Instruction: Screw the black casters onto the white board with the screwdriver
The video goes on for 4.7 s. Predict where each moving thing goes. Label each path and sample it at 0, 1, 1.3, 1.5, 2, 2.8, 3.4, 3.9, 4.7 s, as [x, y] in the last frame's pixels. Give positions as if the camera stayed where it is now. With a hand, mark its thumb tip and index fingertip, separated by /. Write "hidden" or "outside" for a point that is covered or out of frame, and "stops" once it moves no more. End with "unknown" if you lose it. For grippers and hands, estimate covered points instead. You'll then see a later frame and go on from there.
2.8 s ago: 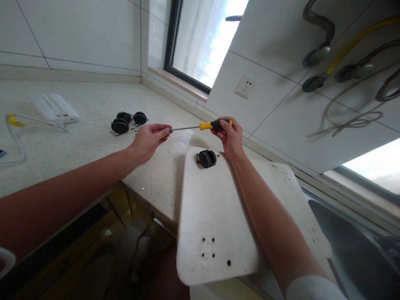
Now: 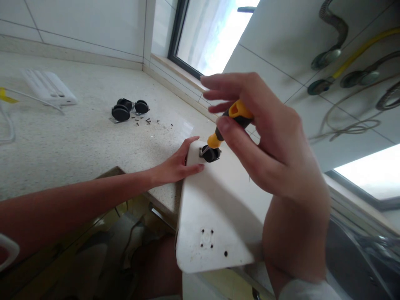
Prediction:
yellow and black screwdriver: [224, 130] [228, 134] [226, 134] [230, 138] [231, 137] [232, 138] [229, 138] [232, 139] [233, 139]
right hand: [218, 120]/[200, 92] [217, 136]/[208, 110] [217, 130]/[222, 118] [222, 126]/[227, 122] [224, 122]/[237, 119] [222, 130]/[247, 133] [216, 140]/[237, 132] [222, 141]/[236, 130] [223, 133]/[250, 134]

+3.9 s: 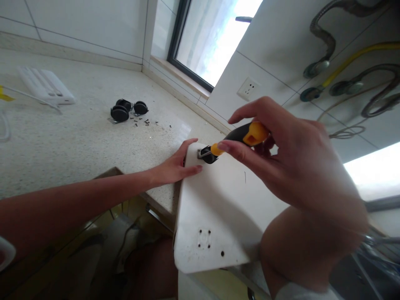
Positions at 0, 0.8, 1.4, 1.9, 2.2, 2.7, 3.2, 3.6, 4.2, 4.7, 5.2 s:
yellow and black screwdriver: [230, 142] [232, 141] [227, 135] [237, 122] [262, 139] [252, 250] [226, 231] [211, 207] [213, 206] [213, 206] [218, 206]
white board: [237, 205] [237, 205] [237, 205] [237, 205] [237, 205] [252, 222] [239, 207] [230, 185] stops
black caster wheel: [119, 114] [119, 114] [119, 114] [119, 114] [119, 114] [119, 114] [119, 114] [119, 114] [119, 114] [126, 106] hidden
left hand: [203, 169]/[199, 141] [203, 168]/[199, 141] [202, 169]/[200, 141] [202, 169]/[199, 140] [203, 168]/[196, 140] [201, 168]/[201, 152] [203, 148]/[196, 142] [200, 132]/[194, 131] [160, 119]/[161, 119] [132, 115]/[126, 102] [177, 142]/[174, 127]
right hand: [222, 143]/[234, 133] [222, 136]/[247, 137] [218, 138]/[249, 133] [249, 99]/[264, 107] [286, 152]/[297, 152] [256, 277]/[269, 273] [227, 250]/[238, 240] [213, 225]/[220, 214] [217, 223]/[222, 214] [217, 224]/[223, 215] [223, 222]/[228, 213]

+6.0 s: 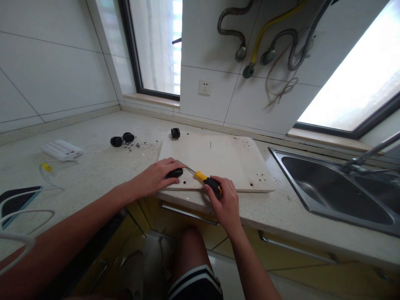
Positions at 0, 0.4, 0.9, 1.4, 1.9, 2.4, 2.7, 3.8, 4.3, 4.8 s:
yellow and black screwdriver: [202, 178] [204, 177] [211, 175] [213, 176] [212, 176] [211, 177] [211, 177] [208, 185] [209, 185] [207, 189]
black caster wheel: [174, 172] [175, 173] [175, 172] [173, 171] [166, 164] stops
left hand: [180, 178]/[187, 168] [178, 177]/[187, 164] [176, 175]/[186, 162] [176, 177]/[182, 162] [175, 166]/[177, 158] [176, 175]/[179, 161] [177, 174]/[176, 159] [171, 171]/[177, 158] stops
right hand: [207, 185]/[210, 179] [209, 185]/[212, 178] [216, 183]/[222, 177] [218, 183]/[225, 178] [217, 184]/[224, 178] [216, 184]/[223, 178] [216, 184]/[223, 179] [215, 192]/[220, 185] stops

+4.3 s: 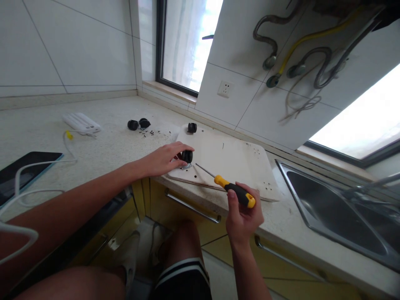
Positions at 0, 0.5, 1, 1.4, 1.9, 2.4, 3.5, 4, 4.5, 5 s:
yellow and black screwdriver: [224, 183] [222, 186] [226, 188] [229, 188] [230, 188] [227, 188] [214, 181] [213, 180] [205, 154] [201, 146]
left hand: [187, 162]/[193, 152] [187, 162]/[194, 151] [188, 161]/[194, 150] [187, 159]/[194, 149] [187, 161]/[195, 149] [186, 161]/[194, 152] [185, 165]/[195, 156] [184, 164]/[194, 156] [185, 166]/[195, 156] [146, 133]/[149, 134]
right hand: [230, 191]/[237, 186] [229, 193]/[236, 187] [236, 194]/[240, 189] [240, 194]/[243, 189] [242, 194]/[244, 189] [239, 193]/[241, 189] [219, 185]/[225, 179] [217, 181]/[223, 177] [198, 149]/[216, 155] [193, 142]/[210, 147]

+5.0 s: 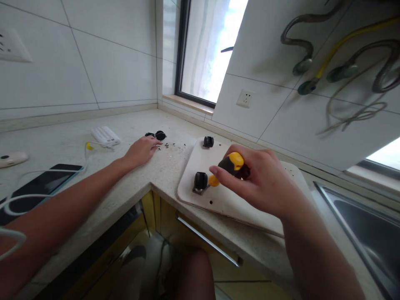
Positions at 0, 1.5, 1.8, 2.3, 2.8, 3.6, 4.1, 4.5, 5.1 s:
yellow and black screwdriver: [221, 172] [233, 171] [235, 170] [240, 170] [239, 173] [238, 180] [235, 180] [236, 179] [238, 175]
black caster wheel: [201, 182] [211, 177] [212, 177] [212, 177] [213, 176] [213, 176] [209, 176] stops
left hand: [160, 147]/[164, 147] [199, 201]/[204, 200] [201, 200]/[203, 200] [202, 200]/[203, 196] [208, 196]/[203, 196] [206, 194]/[204, 200] [205, 195]/[204, 198] stops
right hand: [210, 168]/[233, 174] [227, 163]/[237, 169] [231, 160]/[238, 167] [235, 162]/[245, 168] [232, 168]/[244, 173] [244, 189]/[237, 173] [242, 198]/[234, 176] [240, 193]/[233, 174] [241, 181]/[241, 169]

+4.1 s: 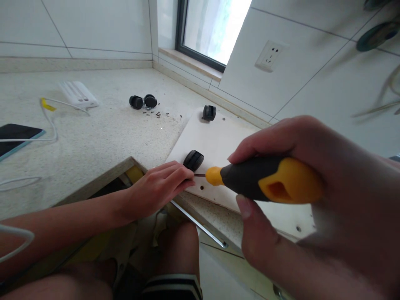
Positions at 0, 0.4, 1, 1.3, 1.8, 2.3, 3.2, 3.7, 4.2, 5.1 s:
yellow and black screwdriver: [239, 177] [240, 171] [244, 165] [245, 163] [247, 161] [257, 168] [260, 175] [259, 175] [258, 175] [255, 172]
right hand: [245, 208]/[239, 172] [243, 195]/[237, 163] [248, 175]/[251, 155] [251, 169]/[252, 151] [243, 170]/[254, 152] [262, 171]/[265, 160] [267, 176]/[260, 176] [265, 176]/[259, 176] [264, 175]/[259, 176] [260, 171]/[257, 171]

